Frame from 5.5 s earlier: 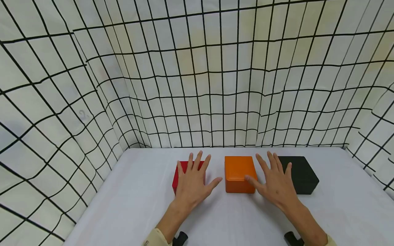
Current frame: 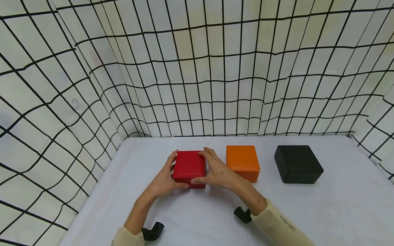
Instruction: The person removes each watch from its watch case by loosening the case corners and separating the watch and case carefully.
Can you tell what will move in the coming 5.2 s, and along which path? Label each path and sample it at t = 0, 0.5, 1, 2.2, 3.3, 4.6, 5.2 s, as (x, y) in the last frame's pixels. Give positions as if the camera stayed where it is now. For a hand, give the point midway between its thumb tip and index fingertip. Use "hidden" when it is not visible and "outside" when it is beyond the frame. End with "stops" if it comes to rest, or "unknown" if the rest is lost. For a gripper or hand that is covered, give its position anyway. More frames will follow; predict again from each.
right hand: (188, 166) (188, 166) (188, 166) (188, 156) (188, 149) (184, 150) (186, 144)

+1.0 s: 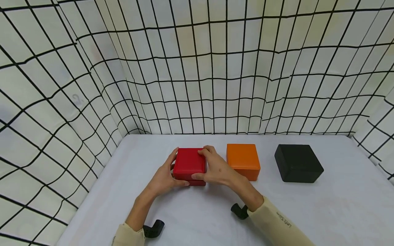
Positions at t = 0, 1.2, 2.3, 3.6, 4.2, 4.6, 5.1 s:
right hand: (188, 164) (189, 154) (189, 147) (185, 148) (187, 141) (188, 138) (192, 137)

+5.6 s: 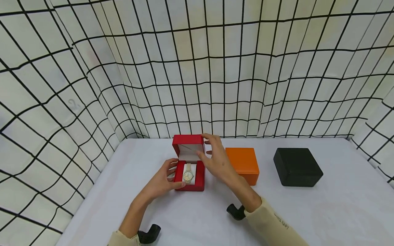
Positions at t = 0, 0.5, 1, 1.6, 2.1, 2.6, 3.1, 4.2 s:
right hand: (192, 144) (191, 157) (185, 165) (181, 168) stops

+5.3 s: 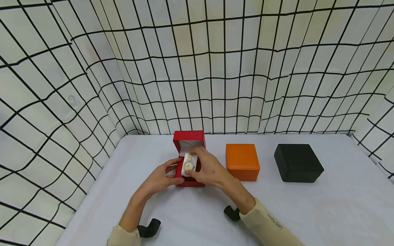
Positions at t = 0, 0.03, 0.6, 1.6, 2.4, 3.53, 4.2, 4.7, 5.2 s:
left hand: (175, 168) (175, 168) (171, 157) (175, 155) (176, 157) (178, 158) (177, 158) stops
right hand: (181, 163) (181, 163) (178, 162) (177, 162) (177, 161) (180, 160) (177, 161) (186, 152) (186, 152)

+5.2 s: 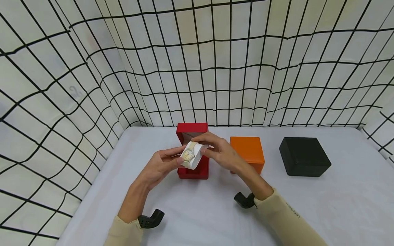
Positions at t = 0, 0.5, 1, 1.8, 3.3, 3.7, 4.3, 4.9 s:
cream strap wristwatch: (188, 156) (189, 157) (190, 159) (190, 152) (195, 155) (194, 155) (198, 154) (200, 147)
right hand: (189, 145) (191, 147) (190, 148) (186, 152) (185, 154) (185, 154) (187, 152) (190, 148)

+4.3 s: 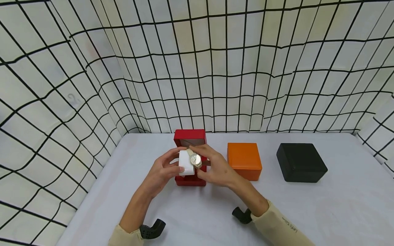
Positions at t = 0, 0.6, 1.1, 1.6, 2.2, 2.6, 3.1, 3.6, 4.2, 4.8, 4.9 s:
cream strap wristwatch: (195, 160) (198, 153) (201, 149) (205, 146) (204, 147) (201, 150) (200, 155) (200, 163) (200, 166) stops
right hand: (185, 158) (188, 153) (190, 152) (192, 148) (195, 146) (193, 152) (192, 156) (192, 166) stops

